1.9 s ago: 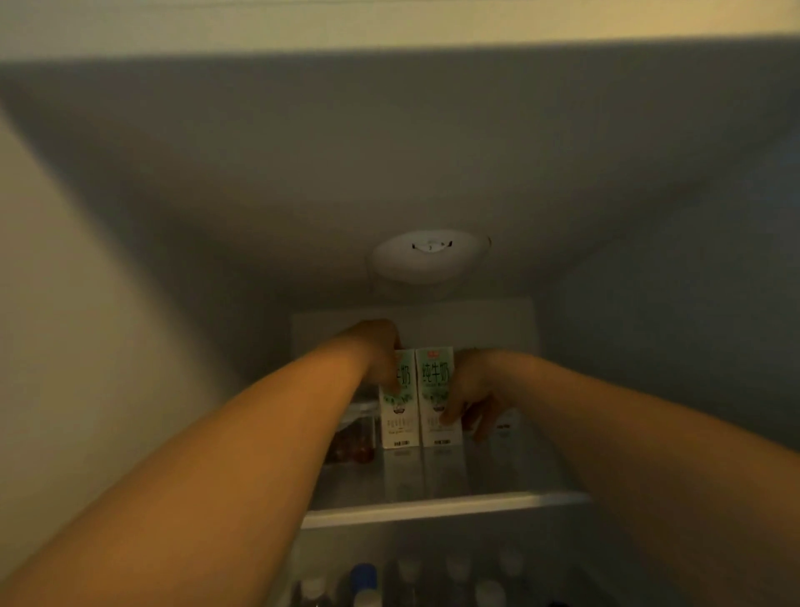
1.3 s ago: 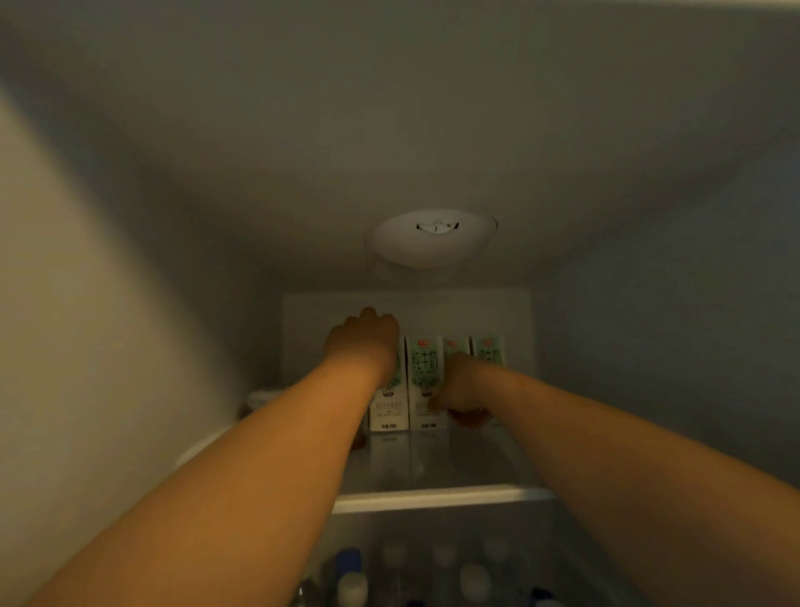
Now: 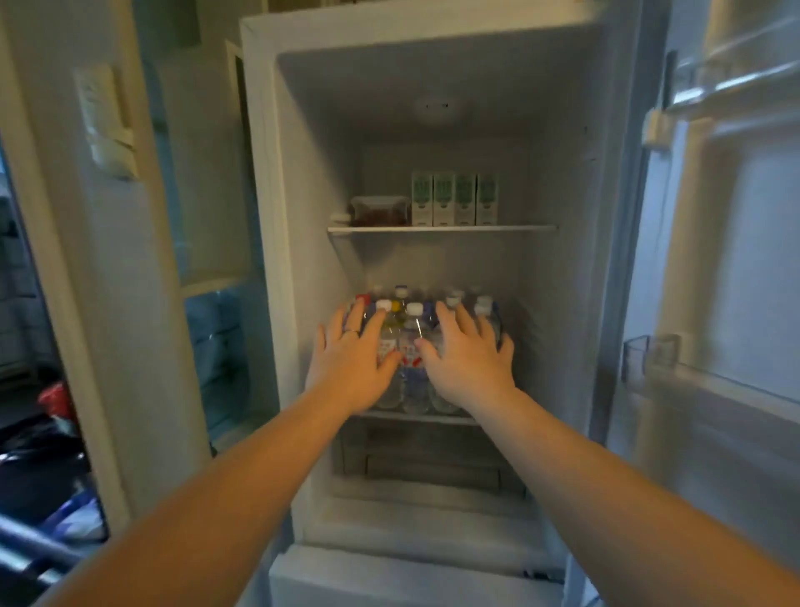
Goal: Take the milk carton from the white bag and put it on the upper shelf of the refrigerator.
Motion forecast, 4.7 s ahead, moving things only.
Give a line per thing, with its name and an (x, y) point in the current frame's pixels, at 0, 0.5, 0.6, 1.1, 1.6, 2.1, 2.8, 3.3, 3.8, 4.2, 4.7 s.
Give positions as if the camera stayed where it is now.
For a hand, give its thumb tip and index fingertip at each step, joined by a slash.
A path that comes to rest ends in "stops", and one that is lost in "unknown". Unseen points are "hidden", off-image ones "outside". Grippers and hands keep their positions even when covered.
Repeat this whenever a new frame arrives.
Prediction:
left hand: (399, 347)/(381, 302) outside/(286, 605) outside unknown
right hand: (421, 335)/(440, 299) outside/(428, 600) outside unknown

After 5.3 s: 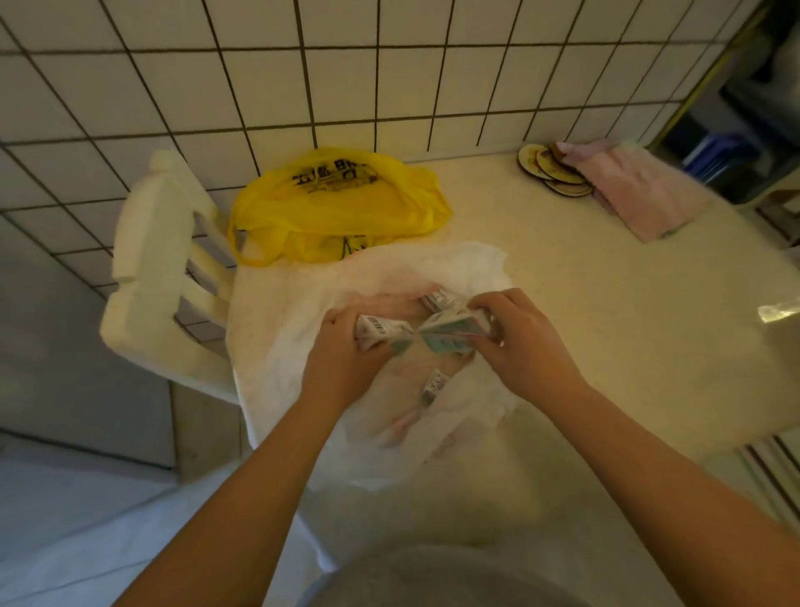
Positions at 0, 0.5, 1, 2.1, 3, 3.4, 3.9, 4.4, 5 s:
green and white milk carton: (382, 333) (371, 490) outside hidden hidden hidden hidden hidden hidden
green and white milk carton: (455, 329) (521, 487) outside hidden outside hidden hidden hidden hidden
left hand: (390, 344)/(371, 336) (354, 480)/(343, 453) outside unknown
right hand: (473, 333)/(469, 306) (565, 503)/(573, 472) outside unknown

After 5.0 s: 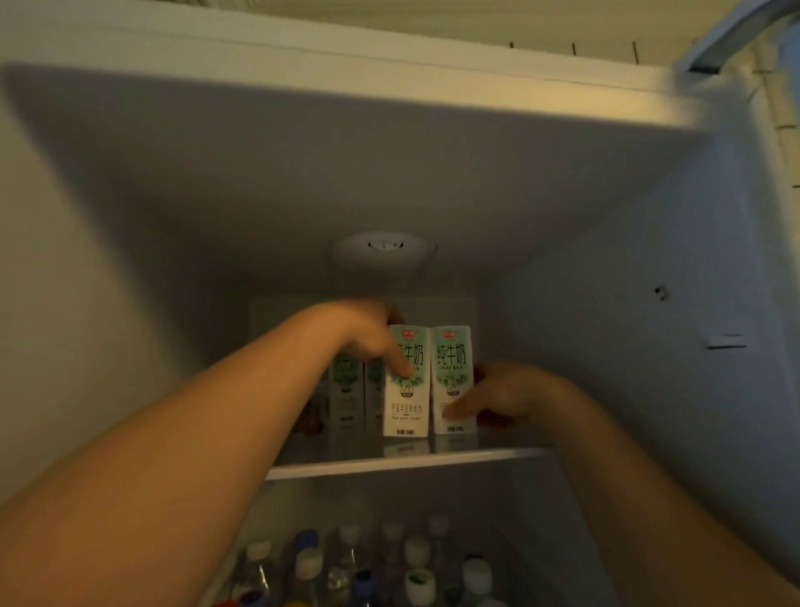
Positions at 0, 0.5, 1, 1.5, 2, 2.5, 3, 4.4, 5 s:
left hand: (410, 377)/(403, 345) (429, 370)/(424, 336) (411, 361)/(408, 331) (408, 371)/(408, 326) (426, 392)/(407, 348) outside/(361, 508) unknown
right hand: (446, 419)/(444, 401) (461, 404)/(460, 397) (451, 399)/(452, 388) (444, 396)/(461, 342) (439, 401)/(450, 373) (513, 586)/(518, 518) unknown

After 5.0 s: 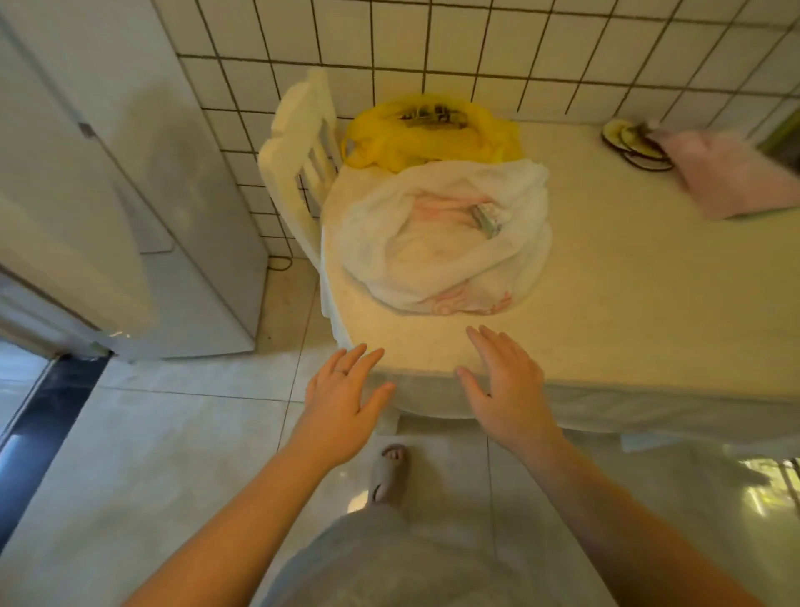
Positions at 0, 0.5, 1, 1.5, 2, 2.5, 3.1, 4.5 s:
white plastic bag: (440, 238) (440, 238) (441, 228) (474, 235) (471, 241) (471, 241) (471, 241) hidden
green and white milk carton: hidden hidden (464, 275) (464, 275) (470, 286) (469, 286) (477, 263) outside
green and white milk carton: (485, 220) (485, 220) (485, 220) (485, 220) (489, 237) (487, 241) (531, 210) (155, 554)
left hand: (389, 380)/(380, 345) (485, 280)/(470, 249) (501, 275)/(494, 259) (536, 269)/(519, 279) (515, 281)/(479, 290) (503, 285)/(480, 297) (494, 237)/(487, 245) outside
right hand: (459, 367)/(468, 331) (523, 264)/(517, 212) (545, 223)/(533, 225) (565, 218)/(562, 222) (505, 235)/(516, 204) (510, 231)/(502, 209) (564, 195)/(558, 171) outside

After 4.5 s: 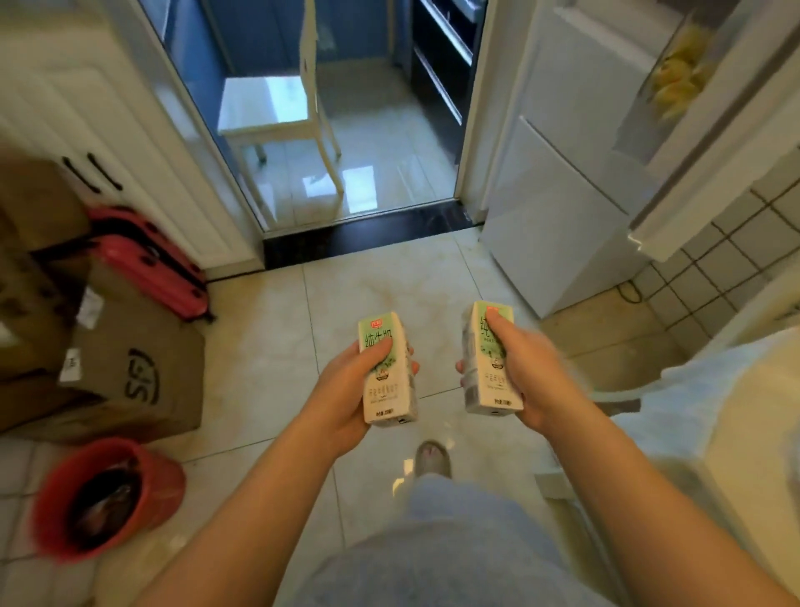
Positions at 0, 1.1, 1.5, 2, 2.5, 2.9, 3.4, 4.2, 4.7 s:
green and white milk carton: (386, 368) (411, 69) outside outside outside outside outside outside outside
green and white milk carton: (491, 358) (458, 64) outside outside outside outside outside outside outside
left hand: (388, 345)/(399, 341) (426, 57)/(424, 58) outside outside outside outside outside outside outside
right hand: (485, 312)/(470, 332) (462, 43)/(461, 37) outside outside outside outside outside outside outside

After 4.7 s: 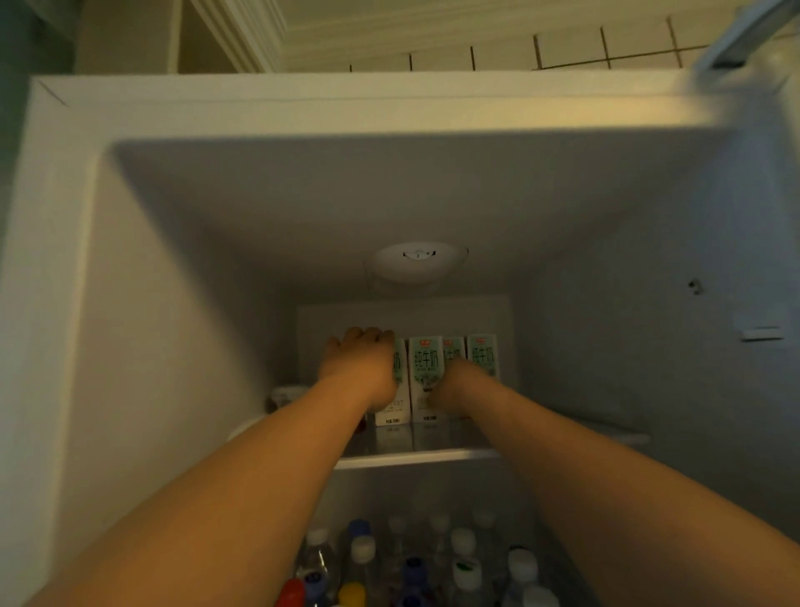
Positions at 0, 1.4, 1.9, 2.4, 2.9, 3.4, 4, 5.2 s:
green and white milk carton: (392, 382) (499, 450) (499, 450) hidden hidden hidden hidden hidden
green and white milk carton: (426, 379) (540, 437) (540, 437) hidden hidden hidden hidden hidden

